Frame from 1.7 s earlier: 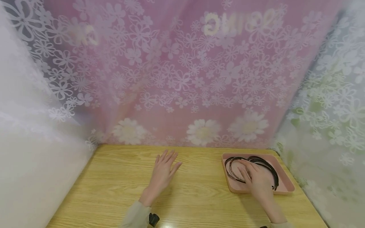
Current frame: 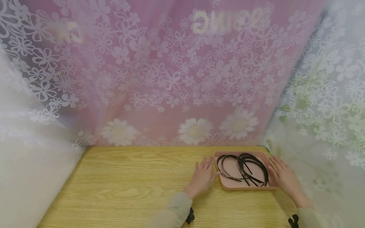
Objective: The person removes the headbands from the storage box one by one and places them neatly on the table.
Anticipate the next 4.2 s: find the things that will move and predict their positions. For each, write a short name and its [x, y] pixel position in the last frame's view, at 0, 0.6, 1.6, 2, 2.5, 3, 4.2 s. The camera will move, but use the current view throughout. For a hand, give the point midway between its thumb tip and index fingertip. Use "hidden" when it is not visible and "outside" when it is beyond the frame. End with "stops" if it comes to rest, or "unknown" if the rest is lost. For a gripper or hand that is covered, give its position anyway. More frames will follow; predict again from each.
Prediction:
pink rectangular tray: [246, 170] [246, 170] [245, 170] [244, 171] [240, 172] [238, 172] [232, 173]
left hand: [220, 164] [227, 169] [225, 169] [223, 169] [219, 169] unknown
right hand: [272, 161] [272, 165] [270, 167] [269, 167] [267, 167] [266, 168] [258, 169]

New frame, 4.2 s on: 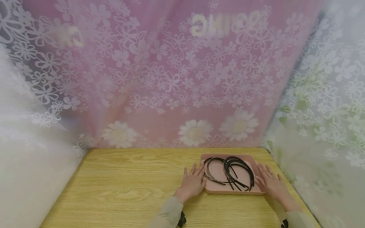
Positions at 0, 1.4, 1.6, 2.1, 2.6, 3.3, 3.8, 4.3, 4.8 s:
pink rectangular tray: [232, 174] [218, 174] [216, 174] [215, 174] [211, 173] [205, 173] [199, 172] [194, 173] [190, 173]
left hand: [209, 172] [195, 172] [194, 172] [192, 172] [189, 172] [182, 171] [177, 171] [172, 171] [167, 171]
right hand: [259, 170] [245, 170] [244, 170] [242, 169] [238, 169] [231, 168] [227, 168] [222, 168] [218, 168]

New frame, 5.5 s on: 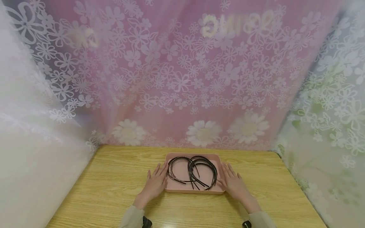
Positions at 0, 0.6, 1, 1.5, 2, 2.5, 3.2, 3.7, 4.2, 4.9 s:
pink rectangular tray: [194, 173] [194, 175] [193, 177] [193, 181] [191, 184] stops
left hand: [172, 171] [171, 172] [170, 174] [169, 177] [168, 182] [170, 177] stops
right hand: [223, 171] [223, 173] [223, 176] [223, 180] [223, 183] [222, 183] [221, 175] [210, 163] [204, 165] [206, 167]

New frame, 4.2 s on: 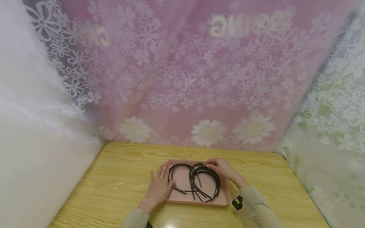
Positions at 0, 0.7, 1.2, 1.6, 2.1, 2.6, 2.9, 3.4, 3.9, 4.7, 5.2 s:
black toothed headband: [205, 182] [205, 181] [205, 181] [206, 178] [210, 175] [219, 171] [227, 167] [239, 160] [241, 160] [234, 163] [234, 164]
right hand: [208, 164] [210, 166] [212, 167] [213, 163] [217, 158] [223, 154] [231, 151] [244, 145] [245, 145] [239, 149] [237, 152]

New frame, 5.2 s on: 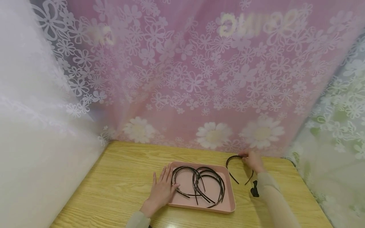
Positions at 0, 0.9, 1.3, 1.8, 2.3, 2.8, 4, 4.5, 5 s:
right hand: [244, 156] [243, 155] [242, 148] [233, 150] [225, 155] [220, 163] [218, 173] [219, 171] [223, 170]

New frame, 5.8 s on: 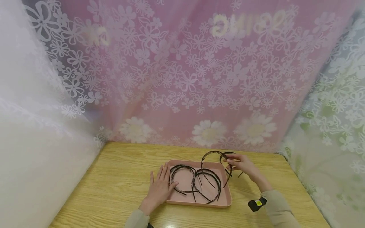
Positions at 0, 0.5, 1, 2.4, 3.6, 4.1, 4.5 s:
black toothed headband: [216, 168] [224, 165] [234, 161] [260, 158] [264, 163] [263, 164] hidden
right hand: [230, 157] [238, 154] [248, 153] [275, 151] [279, 156] [277, 157] unknown

